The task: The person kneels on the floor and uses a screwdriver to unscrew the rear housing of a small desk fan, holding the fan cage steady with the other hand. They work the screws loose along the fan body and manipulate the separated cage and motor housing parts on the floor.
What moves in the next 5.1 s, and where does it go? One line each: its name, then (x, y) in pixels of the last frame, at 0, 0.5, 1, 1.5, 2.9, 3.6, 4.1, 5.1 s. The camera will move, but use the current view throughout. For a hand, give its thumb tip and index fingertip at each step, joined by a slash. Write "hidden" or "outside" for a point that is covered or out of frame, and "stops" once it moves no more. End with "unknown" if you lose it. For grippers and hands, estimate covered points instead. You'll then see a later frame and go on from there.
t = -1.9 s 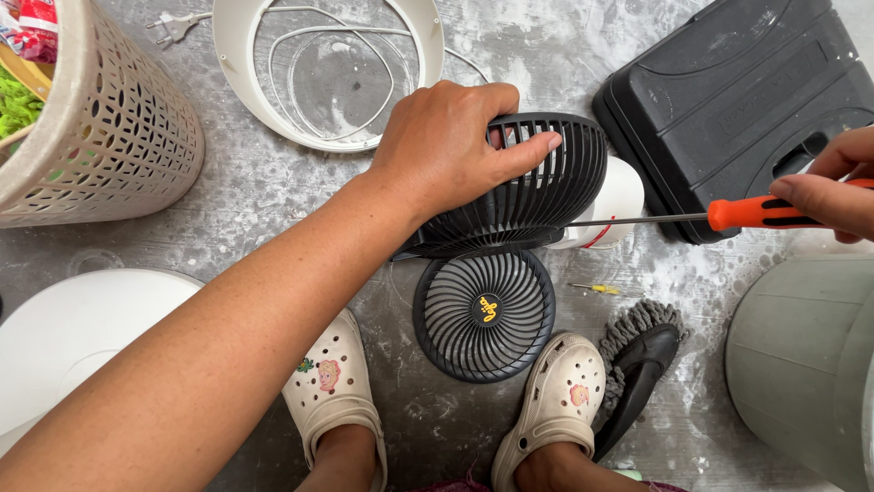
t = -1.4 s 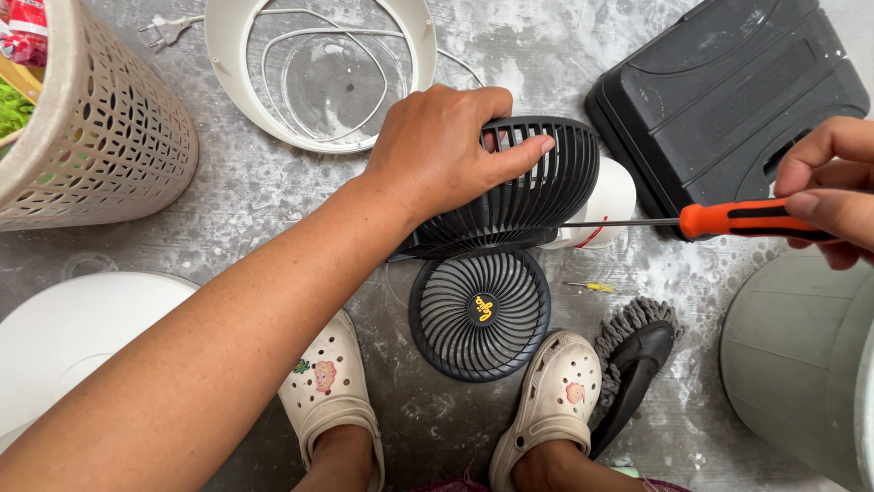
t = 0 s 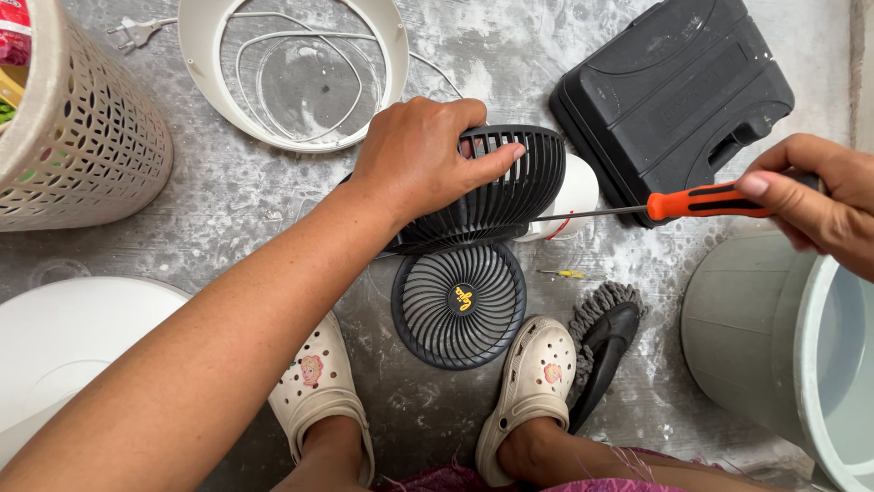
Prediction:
black fan cage with white motor housing: (492, 200) (499, 205) (500, 208) (504, 206) (508, 208) (510, 200) stops
orange and black screwdriver: (665, 205) (678, 231) (675, 216) (656, 191) (670, 216) (678, 210) (681, 207) (693, 200)
left hand: (514, 153)/(464, 153) (527, 159)/(477, 156) (528, 166)/(477, 163) (534, 168)/(487, 157) (545, 167)/(496, 156) (551, 161)/(503, 150) (550, 156)/(500, 147) (555, 149)/(504, 143)
right hand: (757, 184)/(751, 196) (744, 225)/(747, 247) (738, 233)/(728, 189) (730, 174)/(747, 158) (699, 207)/(718, 218) (707, 228)/(744, 210) (712, 227)/(725, 201) (736, 163)/(743, 194)

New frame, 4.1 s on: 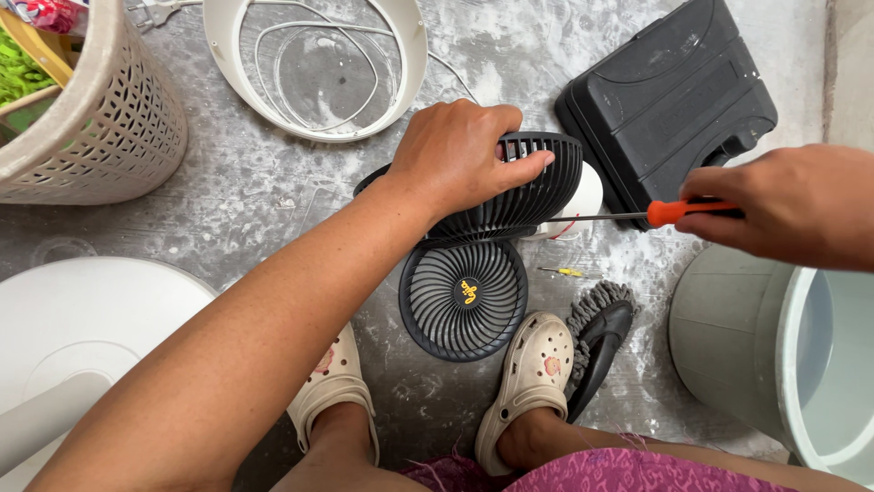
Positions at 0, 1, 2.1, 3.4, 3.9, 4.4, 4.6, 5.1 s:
orange and black screwdriver: (662, 213) (673, 207) (668, 208) (677, 224) (653, 204) (677, 209) (669, 202) (672, 202)
left hand: (545, 161)/(497, 150) (549, 154)/(501, 146) (546, 152)/(499, 144) stops
right hand: (690, 233)/(702, 209) (712, 174)/(718, 203) (721, 192)/(730, 208) (708, 221)/(738, 237) (707, 225)/(707, 198) (711, 187)/(720, 220) (713, 205)/(743, 198) (702, 222)/(723, 193)

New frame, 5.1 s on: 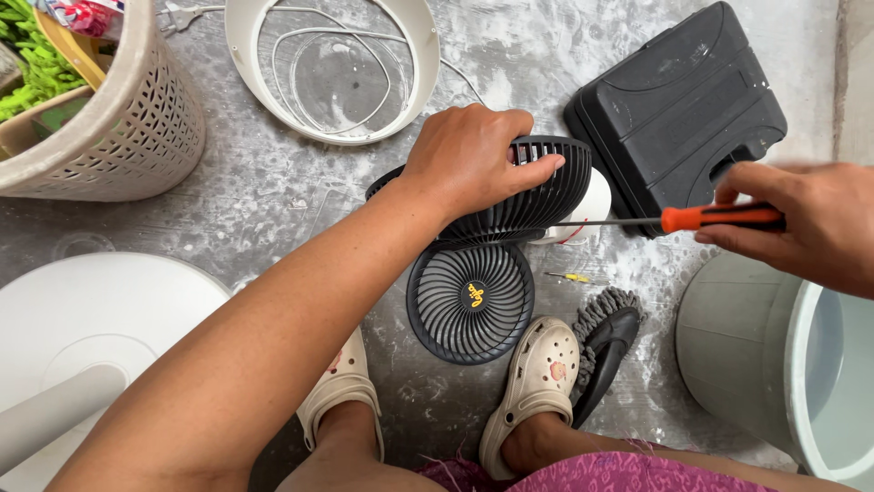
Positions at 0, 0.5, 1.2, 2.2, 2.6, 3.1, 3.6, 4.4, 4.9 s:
black fan cage with white motor housing: (516, 204) (518, 203) (522, 200) (522, 196) (520, 198) (519, 194) (507, 199) (482, 235) (479, 249)
orange and black screwdriver: (676, 219) (675, 216) (688, 231) (682, 223) (663, 214) (679, 224) (657, 240) (607, 307) (606, 282)
left hand: (553, 164)/(508, 155) (558, 162)/(512, 149) (562, 155)/(516, 145) (561, 152)/(515, 142) (556, 157)/(507, 149) (555, 154)/(508, 146) (531, 158)/(490, 152) (462, 217)/(421, 207) (450, 243)/(412, 235)
right hand: (706, 240)/(727, 211) (726, 240)/(714, 210) (722, 226)/(730, 237) (699, 225)/(730, 239) (714, 241)/(708, 209) (699, 234)/(719, 234) (712, 264)/(658, 229) (658, 330)/(647, 310) (638, 290)/(637, 283)

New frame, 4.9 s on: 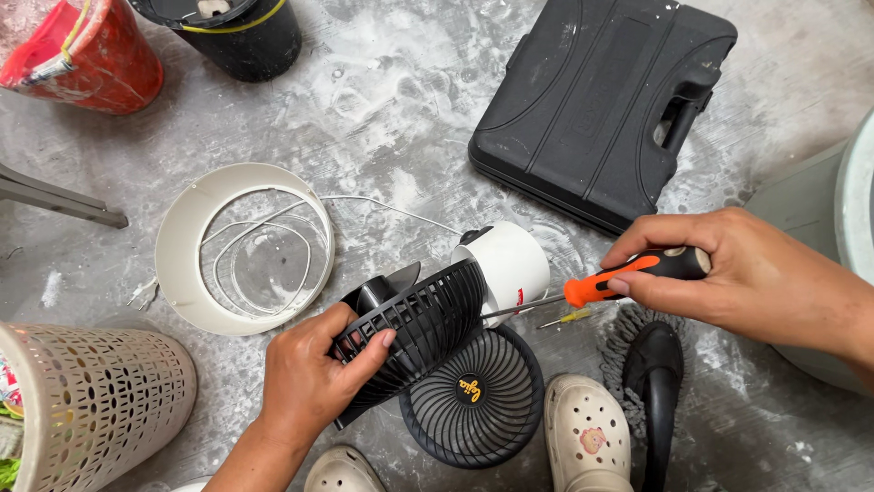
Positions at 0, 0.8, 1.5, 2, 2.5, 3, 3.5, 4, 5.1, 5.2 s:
black fan cage with white motor housing: (427, 321) (436, 321) (439, 323) (441, 325) (444, 323) (445, 320) (446, 319) (448, 317) stops
orange and black screwdriver: (580, 291) (584, 290) (565, 309) (550, 304) (556, 311) (560, 316) (553, 320) (556, 318) (568, 305) (635, 283)
left hand: (388, 333)/(352, 341) (397, 330)/(359, 340) (403, 336)/(362, 346) (406, 338)/(361, 351) (410, 337)/(366, 346) (410, 331)/(370, 342) (413, 330)/(369, 342) (417, 329)/(372, 337) (415, 321)/(373, 333) (415, 318)/(378, 321)
right hand: (617, 286)/(622, 274) (617, 292)/(618, 280) (613, 302)/(626, 265) (590, 325)/(580, 259) (598, 329)/(617, 267) (624, 354)/(584, 308) (588, 342)/(573, 311) (611, 351)/(577, 309) (622, 278)/(625, 265) (782, 224)/(747, 228)

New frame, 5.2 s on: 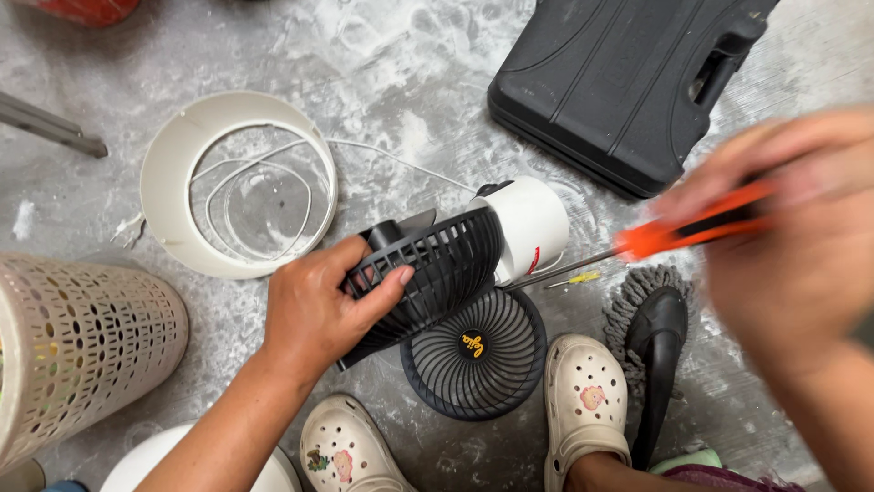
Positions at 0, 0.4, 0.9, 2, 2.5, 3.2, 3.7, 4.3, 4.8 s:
black fan cage with white motor housing: (441, 269) (439, 263) (440, 259) (455, 262) (460, 257) (463, 249) (469, 254) (480, 251) (481, 244)
orange and black screwdriver: (635, 243) (659, 237) (638, 283) (617, 290) stops
small yellow tester screwdriver: (583, 277) (583, 277) (583, 277) (565, 246) (556, 243) (545, 244) (543, 246) (535, 262) (576, 232)
left hand: (404, 272)/(366, 273) (404, 256)/(359, 269) (400, 256)/(355, 265) (432, 257)/(388, 264) (439, 245)/(393, 256) (447, 235)/(403, 248) (456, 241)/(413, 248) (467, 234)/(426, 241) (486, 210)/(447, 209)
right hand: (790, 193)/(753, 197) (716, 169)/(708, 182) (654, 258)/(655, 250) (613, 233)/(611, 217) (597, 234)/(597, 213) (588, 240)/(592, 211) (561, 227)/(574, 226) (572, 269)/(561, 249) (588, 213)/(611, 231)

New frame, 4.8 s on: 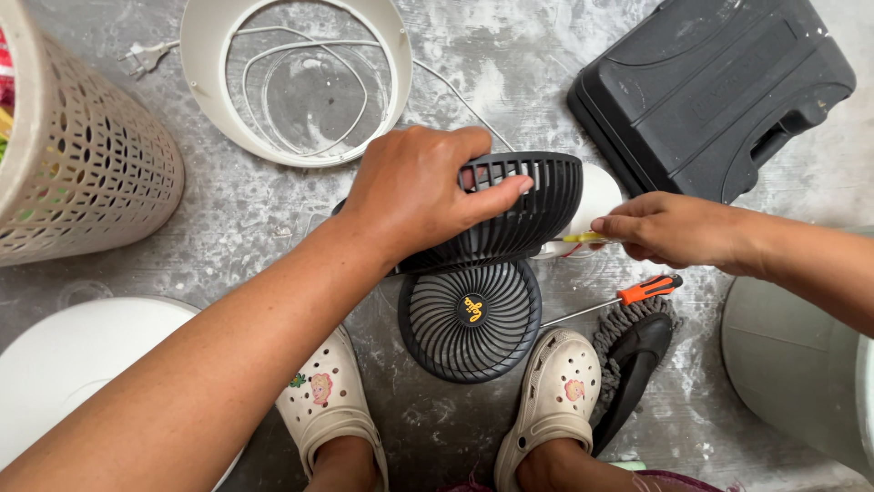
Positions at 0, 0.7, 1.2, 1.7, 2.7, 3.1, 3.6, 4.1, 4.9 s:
black fan cage with white motor housing: (500, 219) (511, 228) (515, 223) (519, 217) (524, 217) (526, 216) (528, 213) stops
small yellow tester screwdriver: (590, 238) (582, 244) (592, 240) (603, 237) (605, 236) (601, 233) (615, 228) (629, 233) (609, 232)
left hand: (521, 186)/(476, 173) (540, 198)/(494, 180) (545, 186)/(491, 179) (550, 179)/(496, 173) (557, 175)/(504, 166) (561, 174)/(507, 163) (562, 169)/(508, 156) (573, 156)/(515, 146) (574, 166)/(514, 159)
right hand: (591, 227)/(600, 251) (598, 264)/(607, 246) (619, 260)/(610, 236) (613, 235)/(618, 242) (615, 253)/(621, 232) (610, 241)/(631, 234) (615, 247)/(624, 228) (640, 221)/(638, 255) (643, 247)/(634, 232)

